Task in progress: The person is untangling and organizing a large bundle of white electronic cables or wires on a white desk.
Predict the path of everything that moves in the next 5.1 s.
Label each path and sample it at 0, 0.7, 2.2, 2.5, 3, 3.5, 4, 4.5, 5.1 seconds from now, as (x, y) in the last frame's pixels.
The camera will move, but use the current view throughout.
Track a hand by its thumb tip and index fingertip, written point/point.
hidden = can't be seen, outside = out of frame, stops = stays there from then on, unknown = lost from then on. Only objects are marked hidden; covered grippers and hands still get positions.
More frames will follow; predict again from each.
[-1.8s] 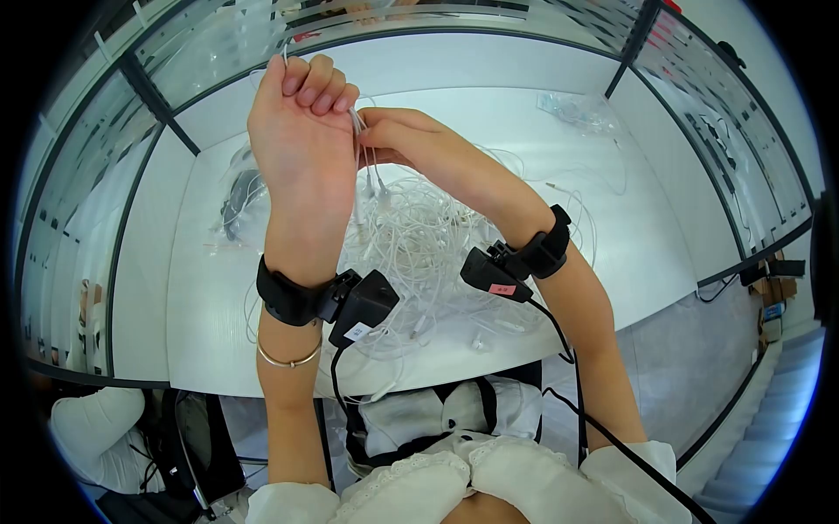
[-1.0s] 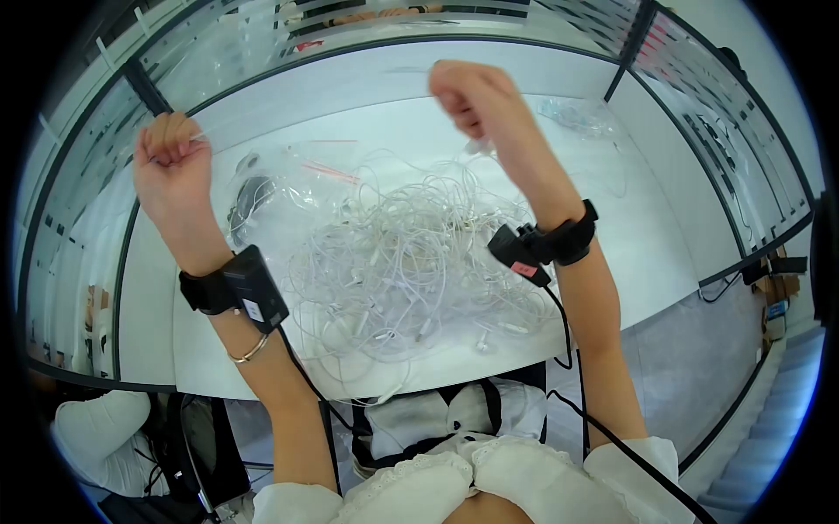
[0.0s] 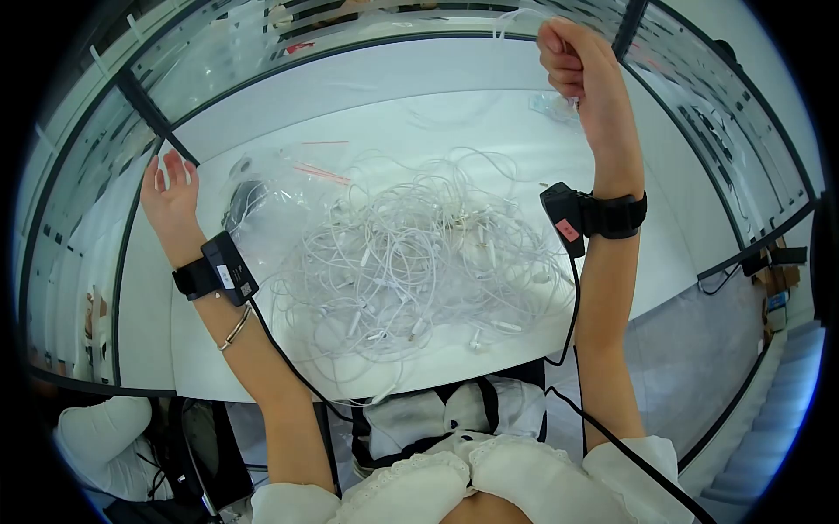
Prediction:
white wired earphones: (505, 21) (488, 68) (462, 40) (459, 40) (441, 35) (440, 53) (604, 38) (420, 72) (347, 14)
left hand: (155, 161)/(158, 161) (461, 125)/(449, 156) (294, 105)/(290, 126) (278, 109)/(280, 126) (243, 104)/(239, 115) (261, 131)/(256, 150) (248, 161)/(243, 175) (505, 140)/(491, 40) (297, 38)/(287, 100)
right hand: (558, 20)/(565, 56) outside/(629, 48) (689, 46)/(679, 54) (690, 51)/(679, 58) (691, 58)/(680, 61) (683, 58)/(672, 61) (660, 18)/(641, 52) outside outside

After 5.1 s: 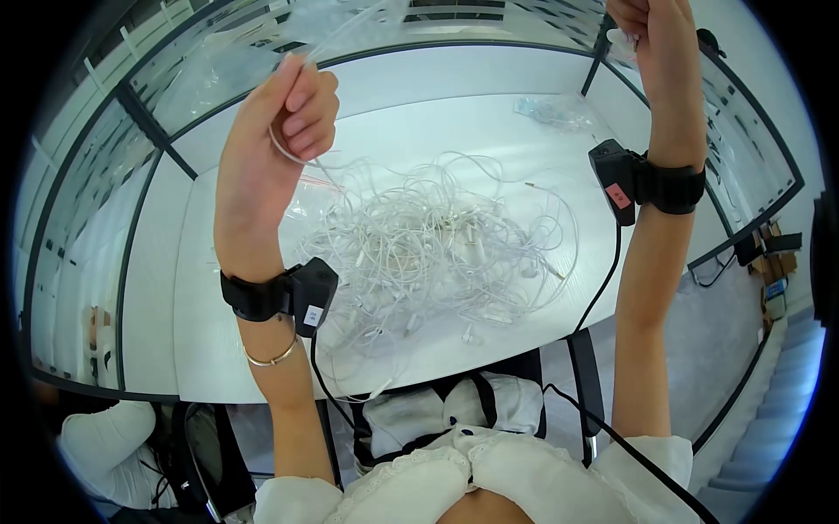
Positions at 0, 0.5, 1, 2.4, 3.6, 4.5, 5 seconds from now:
white wired earphones: (334, 37) (276, 155) (259, 147) (292, 140) (293, 151) (273, 150) (318, 100)
left hand: (293, 58)/(286, 113) (222, 79)/(223, 109) (176, 97)/(186, 101) (267, 79)/(264, 116) (250, 84)/(244, 120) (210, 104)/(222, 114) (185, 96)/(214, 95)
right hand: outside (553, 45)/(543, 74) (402, 181)/(419, 205) (343, 174)/(362, 207) (358, 203)/(338, 197) (310, 149)/(342, 193) (355, 105)/(386, 141)

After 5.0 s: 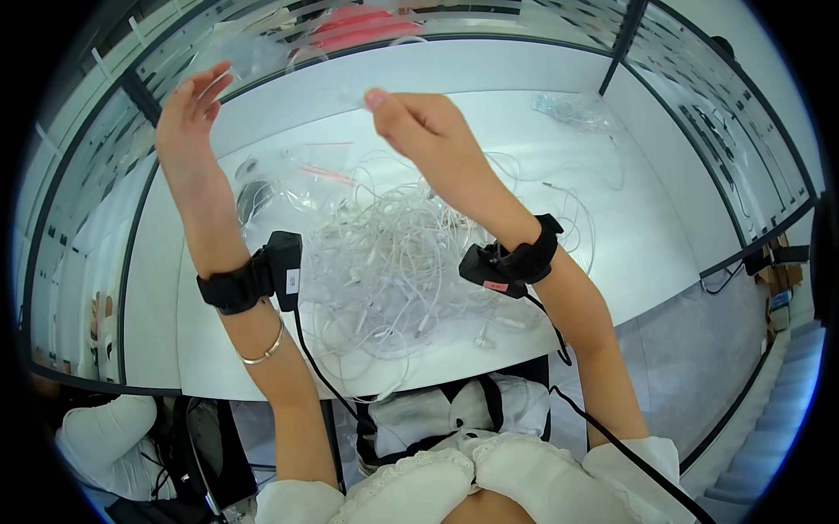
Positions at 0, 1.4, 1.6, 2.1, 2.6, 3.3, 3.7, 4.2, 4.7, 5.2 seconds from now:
white wired earphones: (334, 89) (327, 82) (335, 76) (325, 78) (290, 131) (391, 102) (451, 93) (440, 94) (384, 115) (393, 60)
left hand: (189, 84)/(221, 83) (256, 54)/(292, 56) (259, 62)/(292, 74) (230, 70)/(240, 88) (203, 56)/(220, 80) outside/(394, 15) outside/(429, 45) (399, 22)/(375, 72) outside/(226, 1) (308, 32)/(293, 81)
right hand: (375, 97)/(407, 136) (396, 75)/(426, 128) (417, 54)/(445, 113) (417, 58)/(448, 111) (361, 123)/(409, 166) (387, 77)/(379, 76) (479, 20)/(452, 22) (496, 16)/(515, 73) (490, 26)/(432, 79) (523, 9)/(495, 45)

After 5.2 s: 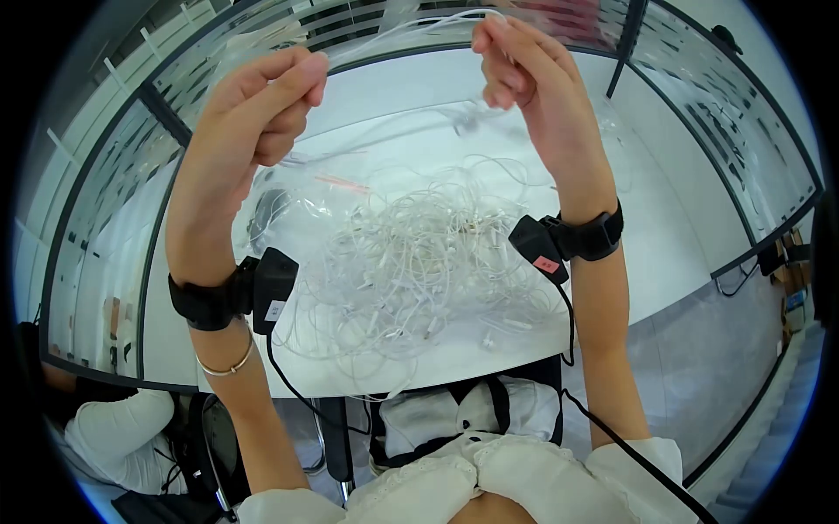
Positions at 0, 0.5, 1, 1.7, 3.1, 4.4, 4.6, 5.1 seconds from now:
white wired earphones: (387, 79) (373, 30) (368, 59) (346, 123) (349, 196) (419, 191) (422, 193) (424, 165)
left hand: (310, 58)/(300, 101) (263, 35)/(265, 76) (260, 77)/(246, 113) (247, 8)/(261, 28) (256, 193)/(269, 202) (390, 200)/(369, 243) (385, 204)/(365, 243) (394, 198)/(388, 241)
right hand: (503, 21)/(481, 57) (490, 35)/(469, 80) (493, 64)/(489, 83) (382, 164)/(360, 135) (430, 186)/(434, 213) (462, 177)/(470, 195) (462, 179)/(472, 199) (472, 130)/(470, 168)

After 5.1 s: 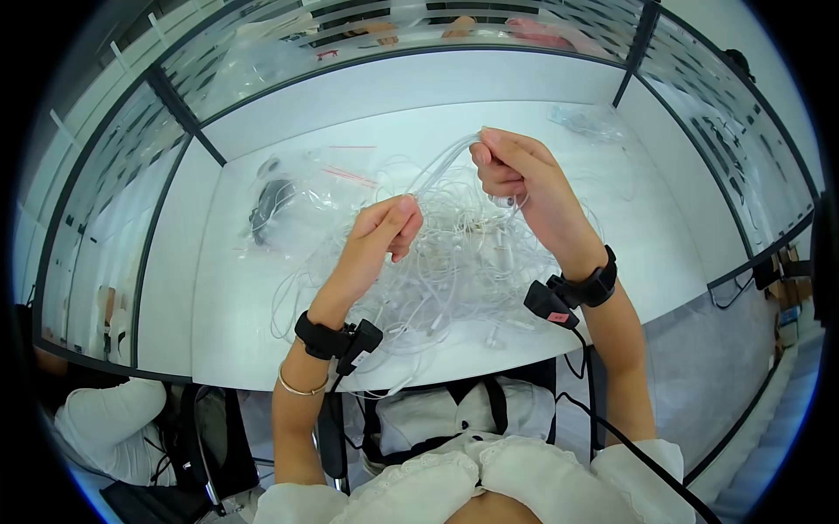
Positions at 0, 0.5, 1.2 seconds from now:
white wired earphones: (443, 161) (375, 199) (394, 207)
left hand: (409, 193)/(400, 235) (385, 191)/(399, 213) (380, 200)/(411, 214)
right hand: (494, 130)/(489, 168) (397, 213)/(389, 218) (407, 248)/(400, 235)

